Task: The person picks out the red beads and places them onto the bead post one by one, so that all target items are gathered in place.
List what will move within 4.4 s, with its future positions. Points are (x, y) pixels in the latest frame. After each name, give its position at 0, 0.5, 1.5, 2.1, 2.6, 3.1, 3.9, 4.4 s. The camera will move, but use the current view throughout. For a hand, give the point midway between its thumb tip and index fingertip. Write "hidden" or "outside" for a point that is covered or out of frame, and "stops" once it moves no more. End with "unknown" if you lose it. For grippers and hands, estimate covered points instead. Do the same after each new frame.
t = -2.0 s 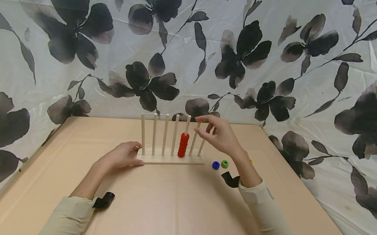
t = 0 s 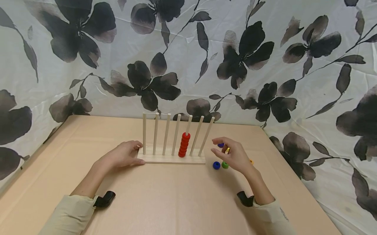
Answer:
right hand: (211, 147) (218, 149) (227, 154) (234, 156) (235, 159) (238, 159) (237, 160) (237, 157)

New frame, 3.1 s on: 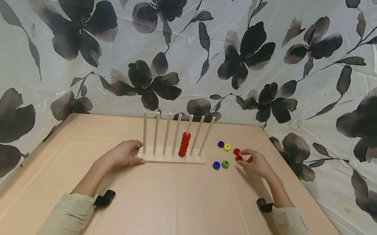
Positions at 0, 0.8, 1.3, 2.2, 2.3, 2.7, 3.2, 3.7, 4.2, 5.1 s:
red bead: (239, 159) (239, 158) (239, 155) (237, 145) (236, 143) (233, 139) (231, 135) (228, 130) (226, 124) (217, 119)
right hand: (238, 159) (237, 160) (238, 157) (236, 146) (235, 144) (232, 140) (230, 136) (227, 131) (226, 125) (217, 120)

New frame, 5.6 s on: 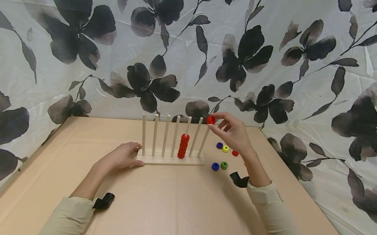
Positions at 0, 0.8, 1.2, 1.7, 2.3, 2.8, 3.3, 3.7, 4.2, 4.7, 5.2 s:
red bead: (211, 120) (206, 121) (203, 121) (201, 120) (195, 117) (192, 118) (192, 118) (192, 117) (187, 134) stops
right hand: (210, 122) (206, 123) (203, 123) (200, 122) (194, 119) (191, 119) (190, 119) (190, 119) (190, 120) (196, 126) (204, 132)

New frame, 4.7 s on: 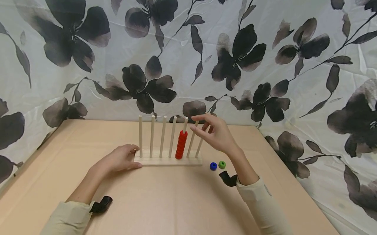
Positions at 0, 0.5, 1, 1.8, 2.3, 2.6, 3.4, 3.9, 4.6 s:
right hand: (191, 125) (200, 131) (208, 134) (219, 132) (224, 133) (226, 135) (232, 145) (232, 150) (231, 152)

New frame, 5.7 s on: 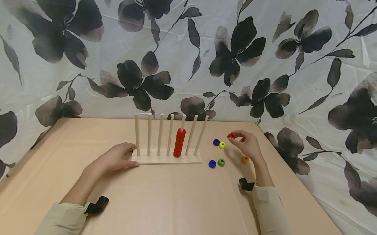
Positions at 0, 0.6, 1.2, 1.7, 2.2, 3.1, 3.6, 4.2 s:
red bead: (231, 136) (228, 126) (225, 120) (222, 116) (215, 114) (201, 113) (192, 114) (187, 115)
right hand: (230, 136) (227, 126) (224, 120) (221, 116) (213, 114) (199, 114) (189, 115) (184, 116)

